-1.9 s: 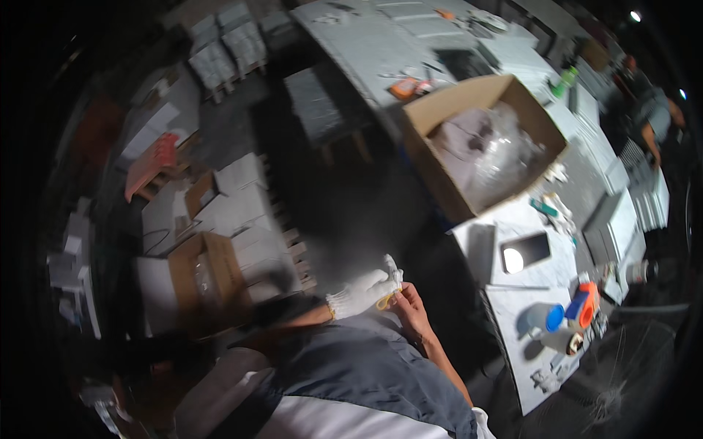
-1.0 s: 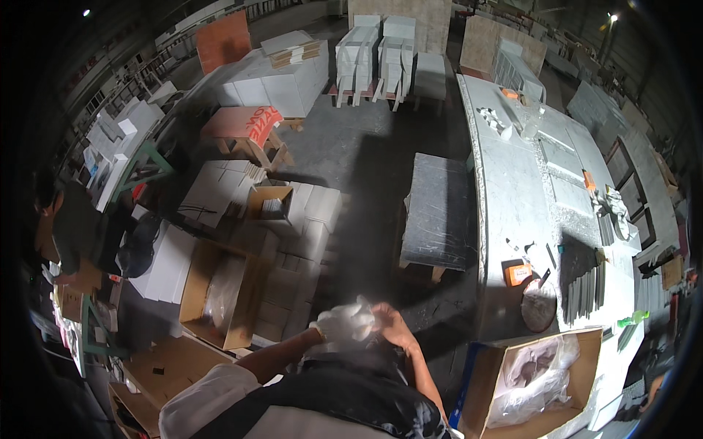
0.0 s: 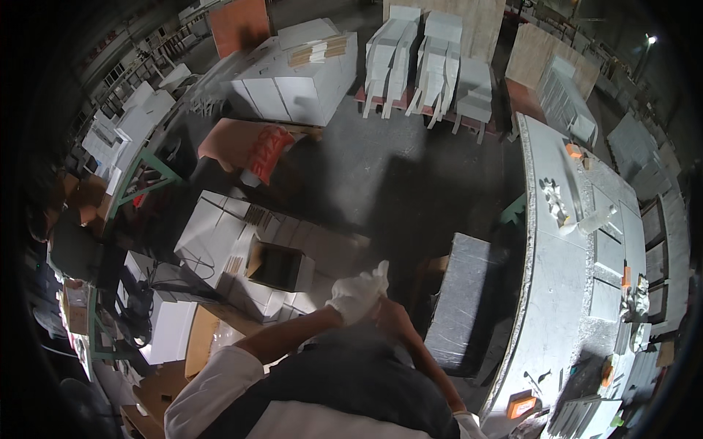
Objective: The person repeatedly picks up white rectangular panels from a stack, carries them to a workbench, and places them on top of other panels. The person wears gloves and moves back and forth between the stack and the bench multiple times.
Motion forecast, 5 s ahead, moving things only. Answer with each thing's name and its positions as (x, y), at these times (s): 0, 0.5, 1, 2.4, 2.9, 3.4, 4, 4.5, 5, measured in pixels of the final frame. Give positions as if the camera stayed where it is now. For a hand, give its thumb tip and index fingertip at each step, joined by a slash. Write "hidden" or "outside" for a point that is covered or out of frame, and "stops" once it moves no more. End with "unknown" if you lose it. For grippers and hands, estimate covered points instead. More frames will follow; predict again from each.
left hand: (376, 295)/(378, 268) (404, 231)/(410, 209) (441, 133)/(444, 116) (483, 104)/(483, 107) (513, 91)/(513, 96) (528, 87)/(533, 91) (537, 83)/(536, 86) (559, 89)/(557, 92) (550, 78)/(547, 79)
right hand: (375, 313)/(373, 308) (405, 226)/(404, 221) (436, 103)/(428, 103) (486, 73)/(471, 71) (510, 79)/(502, 80) (530, 96)/(524, 96) (538, 146)/(535, 150) (567, 134)/(567, 137) (558, 112)/(556, 113)

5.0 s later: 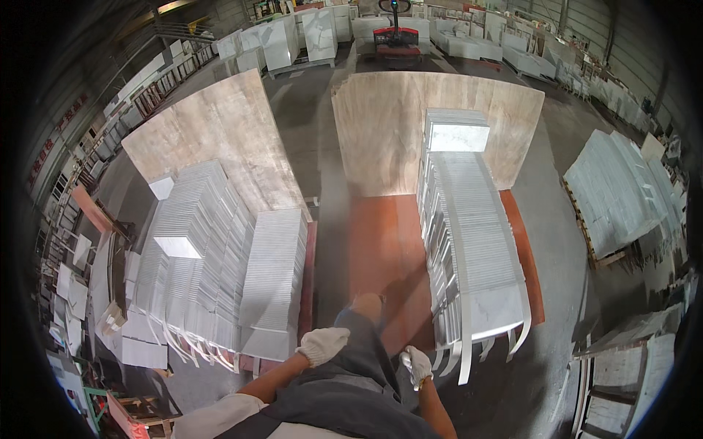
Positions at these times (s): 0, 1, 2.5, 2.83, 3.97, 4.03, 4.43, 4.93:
left hand: (346, 340)/(342, 340) (353, 203)/(350, 209) (432, 122)/(428, 124) (432, 133)/(430, 124) (431, 122)/(429, 122) (432, 122)/(428, 122) (442, 127)/(430, 121) (441, 135)/(445, 122)
right hand: (409, 350)/(405, 353) (441, 280)/(440, 287) (484, 127)/(487, 134) (485, 131)/(487, 136) stops

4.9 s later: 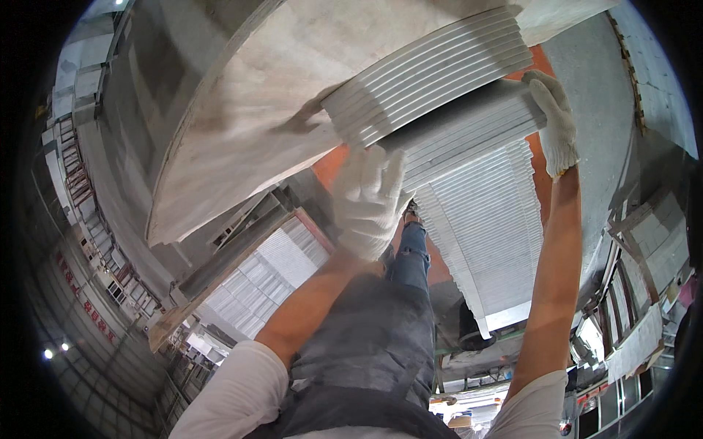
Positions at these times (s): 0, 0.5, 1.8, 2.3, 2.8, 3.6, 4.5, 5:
bundle of white marble panels: (467, 137) (487, 140) (489, 154) (462, 153) (470, 156) (467, 160) (447, 180) (423, 291)
left hand: (406, 186)/(401, 155) (443, 186)/(452, 131) (435, 185)/(438, 145) (375, 168)/(374, 146) (383, 174)/(380, 160) (364, 177)/(380, 163) (349, 171)/(363, 163) (363, 243)/(370, 249)
right hand: (534, 82)/(529, 73) (545, 95)/(532, 84) (550, 105)/(535, 106) (561, 103)/(543, 100) (571, 105)/(544, 98) (545, 97)/(531, 96) (537, 155)/(526, 151) (467, 296)/(475, 286)

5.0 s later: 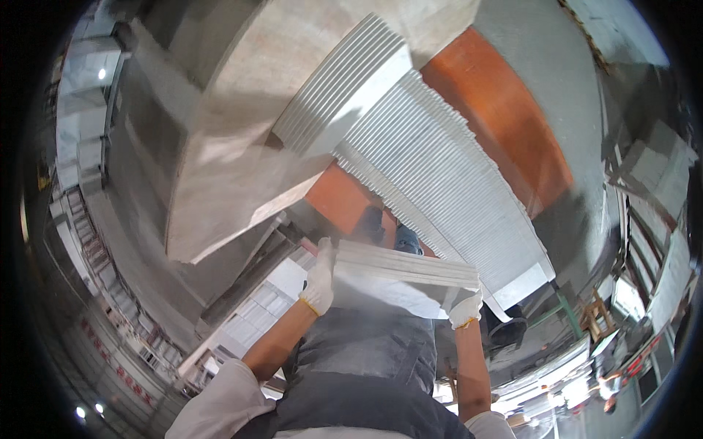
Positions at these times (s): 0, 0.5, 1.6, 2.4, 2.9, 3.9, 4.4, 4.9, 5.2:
bundle of white marble panels: (404, 280) (412, 329) (389, 397) (427, 419) (437, 412) (433, 408) (439, 408) (454, 416) (454, 413)
left hand: (328, 240)/(341, 247) (383, 321)/(371, 277) (420, 424)/(430, 401) (455, 432)/(454, 423) (461, 422)/(465, 411) (456, 412)/(453, 405) (469, 398)/(463, 397) (468, 410)/(469, 408) (471, 406)/(469, 407)
right hand: (453, 278)/(461, 268) (431, 345)/(445, 335) (371, 396)/(378, 387) (387, 417)/(394, 411) (399, 412)/(405, 407) (403, 412)/(408, 409) (419, 418)/(424, 414) (450, 423)/(452, 419) (452, 418)/(454, 415)

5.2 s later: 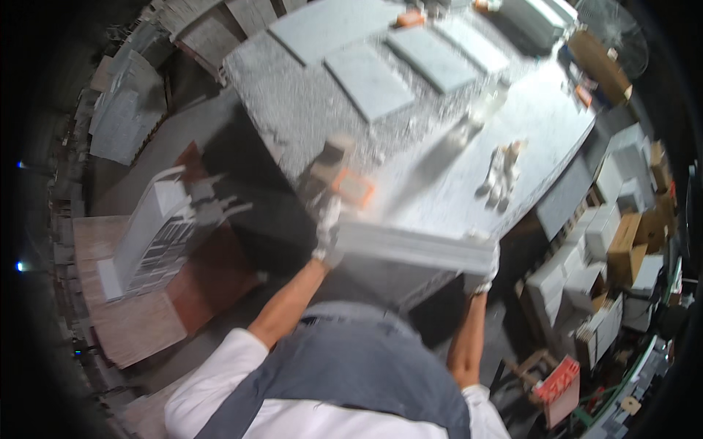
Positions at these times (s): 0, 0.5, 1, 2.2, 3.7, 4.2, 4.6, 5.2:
bundle of white marble panels: (413, 249) (410, 245) (411, 242) (415, 241) (419, 239) (408, 239) (399, 229) (402, 250)
left hand: (337, 207)/(350, 210) (334, 198)/(353, 196) (338, 201)/(358, 189) (325, 186)/(353, 180) (335, 201)/(354, 200) (310, 206)/(338, 203) (304, 199)/(331, 199) (303, 210)/(331, 210)
right hand: (475, 244)/(474, 236) (495, 249)/(488, 227) (500, 234)/(494, 215) (497, 217)/(477, 208) (500, 238)/(489, 229) (486, 236)/(474, 226) (478, 254)/(490, 228) (455, 248)/(453, 230)

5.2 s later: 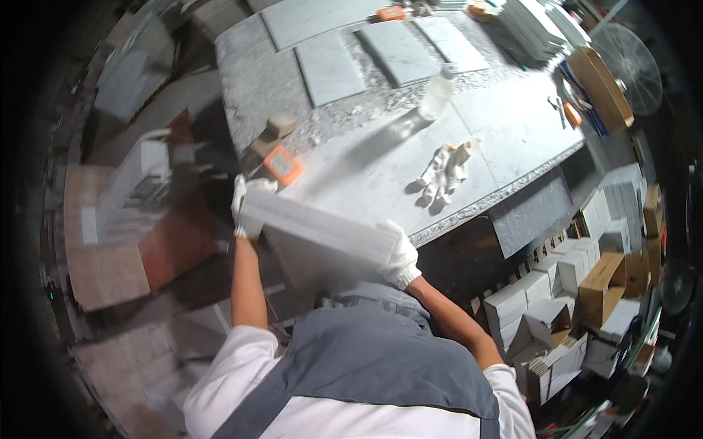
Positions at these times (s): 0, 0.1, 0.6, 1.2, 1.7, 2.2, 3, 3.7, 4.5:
bundle of white marble panels: (319, 233) (316, 234) (334, 231) (490, 200) (518, 183) (515, 176) (521, 178) (524, 135) (525, 131)
left hand: (238, 180)/(262, 184) (237, 182)/(260, 186) (257, 199)/(275, 200) (416, 163)/(428, 168) (516, 111)/(501, 125) (530, 110)/(513, 120) (521, 158)/(502, 170) (523, 117)/(501, 121) (534, 195)/(522, 194)
right hand: (373, 242)/(378, 224) (370, 248)/(376, 230) (394, 247)/(405, 218) (544, 207)/(535, 187) (542, 215)/(535, 218) (539, 214)/(527, 214) (553, 208)/(542, 210) (557, 159)/(546, 164) (529, 194)/(519, 201)

